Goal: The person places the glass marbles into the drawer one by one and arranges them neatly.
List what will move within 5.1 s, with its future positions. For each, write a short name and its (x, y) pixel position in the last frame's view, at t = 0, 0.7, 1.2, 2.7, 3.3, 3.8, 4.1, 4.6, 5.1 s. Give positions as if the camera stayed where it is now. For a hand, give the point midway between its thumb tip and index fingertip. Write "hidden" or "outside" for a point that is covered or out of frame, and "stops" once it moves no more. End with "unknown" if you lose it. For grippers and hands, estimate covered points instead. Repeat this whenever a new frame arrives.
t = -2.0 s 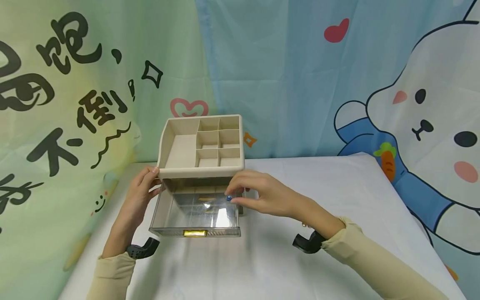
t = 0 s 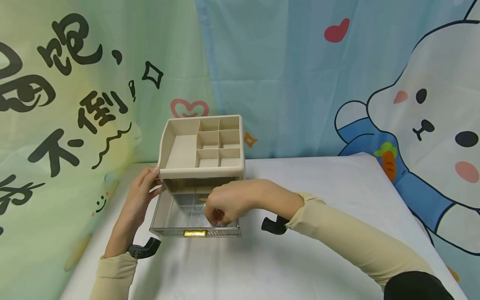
right hand: (227, 224) (228, 224) (228, 224) (238, 207) (260, 201) (278, 202) (288, 204) (304, 211) (313, 214)

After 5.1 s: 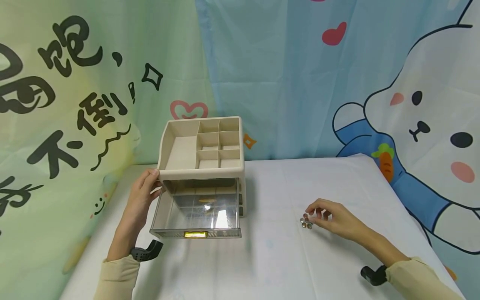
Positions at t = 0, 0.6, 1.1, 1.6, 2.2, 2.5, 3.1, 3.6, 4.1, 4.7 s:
dark blue glass marble: (311, 222) (311, 222) (311, 223) (310, 224) (311, 223) (310, 218) (295, 210) (283, 202) (267, 197) (252, 194)
right hand: (313, 214) (317, 217) (317, 220) (316, 221) (316, 221) (315, 216) (301, 209) (289, 201) (275, 196) (260, 194)

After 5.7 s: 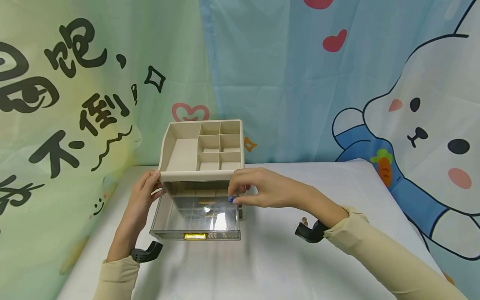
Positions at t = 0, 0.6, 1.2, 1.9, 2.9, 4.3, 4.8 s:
dark blue glass marble: (231, 199) (218, 203) (211, 204) (206, 213) (206, 228) hidden hidden
right hand: (239, 201) (226, 204) (221, 204) (215, 214) (214, 228) stops

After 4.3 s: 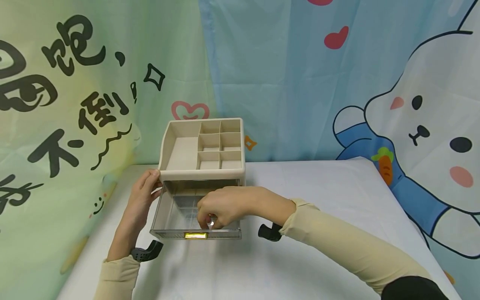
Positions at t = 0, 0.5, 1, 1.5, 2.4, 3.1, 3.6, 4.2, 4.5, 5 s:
right hand: (218, 227) (218, 227) (221, 221) (238, 209) (280, 201) (294, 203) (300, 211) (310, 223) stops

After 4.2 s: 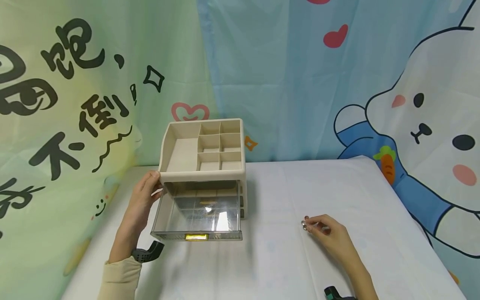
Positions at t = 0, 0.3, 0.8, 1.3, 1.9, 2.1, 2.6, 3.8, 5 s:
amber glass marble: hidden hidden hidden hidden (310, 228) (311, 228) (309, 226) (292, 208) (271, 201)
right hand: (311, 223) (312, 225) (311, 227) (312, 226) (313, 227) (313, 227) (312, 225) (296, 208) (275, 203)

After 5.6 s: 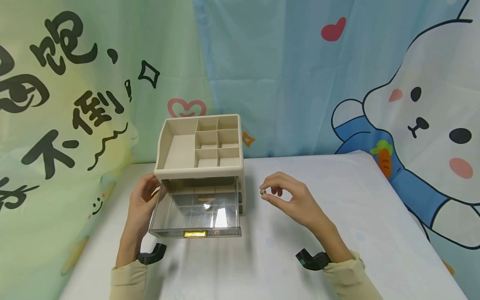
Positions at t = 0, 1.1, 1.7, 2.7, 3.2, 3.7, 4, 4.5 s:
amber glass marble: (263, 192) (257, 195) (250, 191) (233, 190) (220, 195) (209, 204) (205, 210) (199, 218)
left hand: (173, 181) (176, 186) (179, 187) stops
right hand: (268, 194) (261, 196) (255, 193) (239, 193) (228, 199) (216, 207) (211, 213) (206, 222)

